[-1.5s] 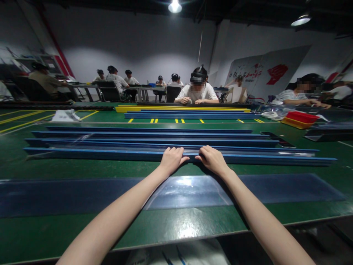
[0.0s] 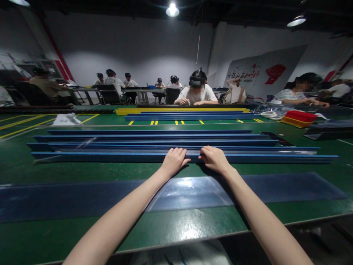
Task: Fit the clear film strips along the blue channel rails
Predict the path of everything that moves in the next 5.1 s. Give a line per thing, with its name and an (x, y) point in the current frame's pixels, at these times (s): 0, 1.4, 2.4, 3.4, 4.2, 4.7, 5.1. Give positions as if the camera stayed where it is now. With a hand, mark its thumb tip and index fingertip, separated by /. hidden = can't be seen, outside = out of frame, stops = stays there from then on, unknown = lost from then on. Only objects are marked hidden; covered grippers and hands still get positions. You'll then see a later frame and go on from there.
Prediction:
long blue channel rail lined with clear film: (189, 157) (202, 157) (213, 158) stops
right hand: (200, 156)/(202, 157) (198, 155)/(203, 156) (209, 156)/(214, 157) (198, 160)/(198, 157) stops

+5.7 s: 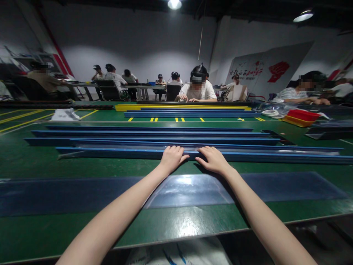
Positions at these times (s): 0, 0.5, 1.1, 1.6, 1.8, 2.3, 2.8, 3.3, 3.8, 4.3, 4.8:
right hand: (196, 158)/(197, 154) (196, 158)/(197, 154) (199, 156)/(200, 153) (199, 156)/(199, 153) (199, 156)/(200, 153) (200, 155)/(203, 155) (200, 154)/(204, 155) (200, 154)/(205, 155) (200, 155)/(202, 154) stops

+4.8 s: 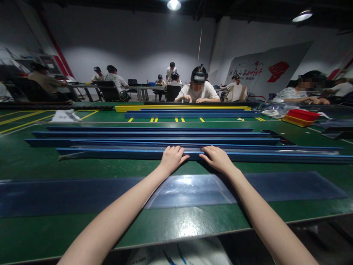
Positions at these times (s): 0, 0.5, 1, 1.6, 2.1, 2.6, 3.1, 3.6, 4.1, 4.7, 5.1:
long blue channel rail lined with clear film: (213, 155) (214, 155) (214, 155) (214, 155) (214, 155) (215, 156) (235, 155) stops
right hand: (200, 155)/(202, 154) (200, 155)/(202, 154) (200, 155)/(202, 154) (196, 156)/(198, 155) (196, 156)/(198, 156) (198, 154)/(201, 155) (212, 154)/(215, 156) (210, 155)/(213, 155) (198, 155)/(203, 156) stops

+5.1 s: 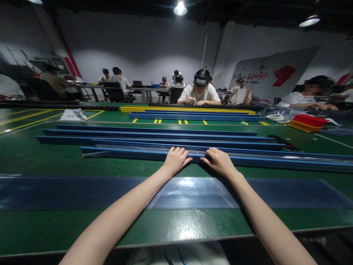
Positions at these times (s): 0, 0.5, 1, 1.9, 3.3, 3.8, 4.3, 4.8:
long blue channel rail lined with clear film: (239, 160) (239, 160) (238, 160) (239, 160) (248, 160) stops
right hand: (202, 158)/(207, 159) (202, 158)/(207, 159) (202, 158)/(206, 159) (202, 158)/(206, 158) (213, 156)/(217, 159) (206, 158)/(208, 158) (201, 158)/(203, 158) (202, 158)/(202, 158)

